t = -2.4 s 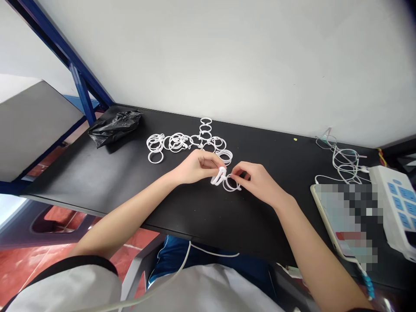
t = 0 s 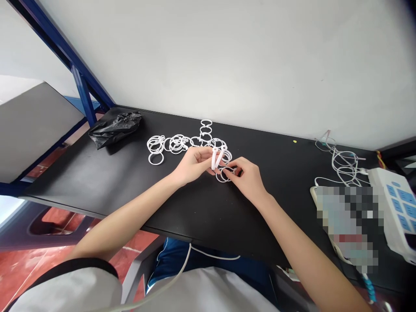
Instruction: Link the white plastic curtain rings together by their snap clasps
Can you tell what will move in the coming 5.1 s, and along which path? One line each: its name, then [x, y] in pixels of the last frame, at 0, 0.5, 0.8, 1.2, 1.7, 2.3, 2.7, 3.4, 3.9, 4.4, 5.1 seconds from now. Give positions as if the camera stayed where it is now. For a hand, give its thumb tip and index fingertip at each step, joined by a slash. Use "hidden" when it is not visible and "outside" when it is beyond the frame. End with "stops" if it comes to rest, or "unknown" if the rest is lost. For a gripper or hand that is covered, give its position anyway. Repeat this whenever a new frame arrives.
bunch of white curtain rings: [217, 159] [219, 163] [220, 164] [220, 166] [220, 166] [214, 171] [215, 179] [213, 187] [216, 188] [215, 178] [214, 187]
pair of white curtain rings: [224, 173] [235, 178] [234, 175] [235, 170] [233, 169] [237, 174] [236, 180] [230, 190] [223, 188] hidden hidden
left hand: [226, 159]/[226, 159] [228, 165]/[227, 163] [228, 166]/[227, 164] [227, 167]/[225, 165] [229, 169]/[226, 166] [222, 169]/[225, 170] [229, 176]/[227, 174] [230, 191]/[232, 183] [231, 192]/[229, 181] [224, 174]/[225, 171] [225, 174]/[222, 177]
right hand: [226, 171]/[226, 170] [235, 174]/[233, 175] [237, 170]/[232, 171] [243, 164]/[239, 164] [236, 165]/[236, 168] [239, 169]/[238, 171] [233, 173]/[231, 173] [229, 184]/[228, 183] [222, 187]/[224, 180] [222, 183]/[228, 181] [219, 173]/[210, 201]

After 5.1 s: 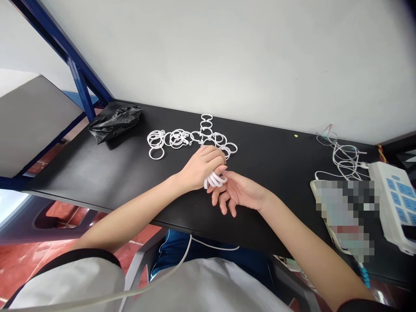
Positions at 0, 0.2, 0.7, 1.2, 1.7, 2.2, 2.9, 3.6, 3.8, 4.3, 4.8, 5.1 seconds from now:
bunch of white curtain rings: [214, 180] [215, 181] [229, 173] [213, 188] [223, 176] [227, 168] [225, 188] [232, 191] [232, 184] [245, 152] [247, 161] hidden
pile of white curtain rings: [169, 139] [169, 139] [169, 139] [169, 139] [169, 139] [169, 139] [169, 139] [169, 139] [169, 139] [169, 139] [186, 140] [206, 147]
left hand: [226, 167]/[223, 170] [227, 170]/[228, 168] [232, 172]/[228, 148] [237, 187]/[232, 173] [232, 176]/[231, 145] [235, 176]/[235, 181] [227, 190]/[218, 200] [224, 188]/[216, 205] [225, 181]/[218, 198] [209, 133]/[209, 135] [191, 136]/[182, 128] [213, 147]/[205, 129]
right hand: [220, 167]/[211, 194] [214, 176]/[213, 186] [220, 171]/[217, 175] [203, 187]/[202, 196] [220, 173]/[214, 176] [229, 169]/[222, 165] [232, 201]/[230, 195] [248, 164]/[239, 200] [250, 158]/[240, 197] [244, 152]/[243, 162] [254, 148]/[252, 157] [254, 138]/[250, 140]

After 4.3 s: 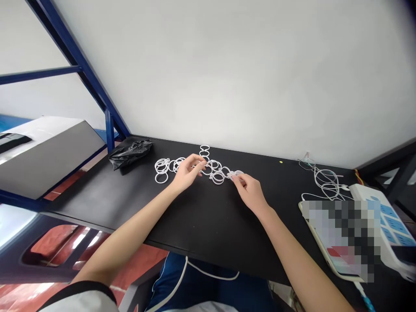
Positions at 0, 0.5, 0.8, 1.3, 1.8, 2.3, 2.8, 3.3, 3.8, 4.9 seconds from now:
pile of white curtain rings: [170, 166] [186, 166] [203, 172] [201, 172] [208, 175] [209, 176] [207, 177] stops
left hand: [204, 160]/[204, 161] [190, 163]/[184, 156] [209, 172]/[202, 157] [191, 163]/[195, 160] [200, 171]/[202, 169] [199, 172]/[205, 167] [207, 181]/[207, 180] [206, 173]/[212, 171] [205, 173]/[209, 172] [203, 175]/[208, 166]
right hand: [233, 175]/[234, 184] [241, 172]/[241, 180] [240, 164]/[238, 166] [209, 160]/[207, 153] [238, 172]/[236, 171] [242, 172]/[241, 171] [240, 180]/[240, 171] [254, 191]/[257, 184] [255, 196]/[261, 193] [258, 190]/[256, 186]

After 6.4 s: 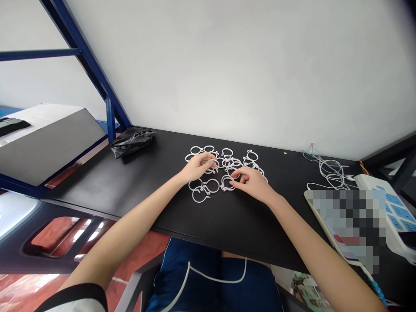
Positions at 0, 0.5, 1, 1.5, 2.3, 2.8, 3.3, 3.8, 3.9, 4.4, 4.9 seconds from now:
white plastic curtain ring: hidden hidden [202, 178] [213, 170] [219, 176] [223, 178] [226, 179] [224, 176] stops
left hand: [216, 162]/[216, 161] [209, 168]/[215, 162] [202, 189]/[210, 184] [215, 170]/[212, 169] [222, 176]/[220, 173] [226, 177]/[223, 175] [226, 176]/[224, 175] [224, 174]/[220, 173] [224, 174]/[220, 172] [228, 181]/[226, 164] [228, 184]/[230, 170]
right hand: [231, 182]/[232, 179] [241, 174]/[241, 174] [244, 173]/[239, 172] [242, 172]/[238, 173] [242, 172]/[238, 173] [241, 170]/[236, 169] [235, 177]/[231, 174] stops

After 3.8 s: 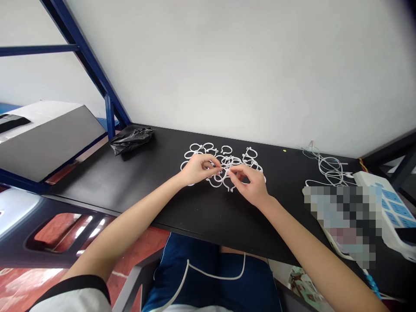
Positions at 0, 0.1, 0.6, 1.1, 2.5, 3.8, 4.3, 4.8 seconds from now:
white plastic curtain ring: [222, 172] [222, 172] [222, 169] [221, 170] [240, 139] [246, 149] [242, 154] [241, 152]
left hand: [223, 170]/[219, 169] [223, 170]/[219, 169] [226, 177]/[225, 161] [226, 181]/[228, 167] [242, 143]/[248, 135] [254, 154]/[242, 146] [247, 161]/[236, 153] [246, 157]/[235, 153]
right hand: [230, 174]/[229, 174] [230, 174]/[228, 174] [231, 172]/[230, 172] [231, 173]/[229, 173] [262, 142]/[260, 142] [263, 144]/[260, 148] [269, 149]/[265, 152] [273, 147]/[262, 149]

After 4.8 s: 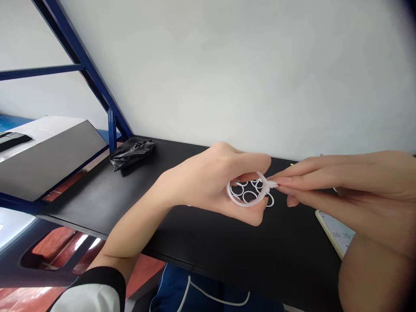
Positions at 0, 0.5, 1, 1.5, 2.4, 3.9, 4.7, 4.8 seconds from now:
left hand: [253, 194]/[240, 191] [254, 195]/[242, 193] [254, 196]/[242, 193] [254, 198]/[244, 198] [242, 197]/[240, 193] [252, 200]/[256, 194] [257, 206]/[261, 196] [259, 207]/[263, 195]
right hand: [286, 186]/[273, 188] [286, 187]/[275, 189] [286, 186]/[276, 190] [278, 185]/[277, 198] [283, 189]/[273, 197] [276, 187]/[276, 193] [273, 192]/[271, 198] [272, 191]/[273, 197]

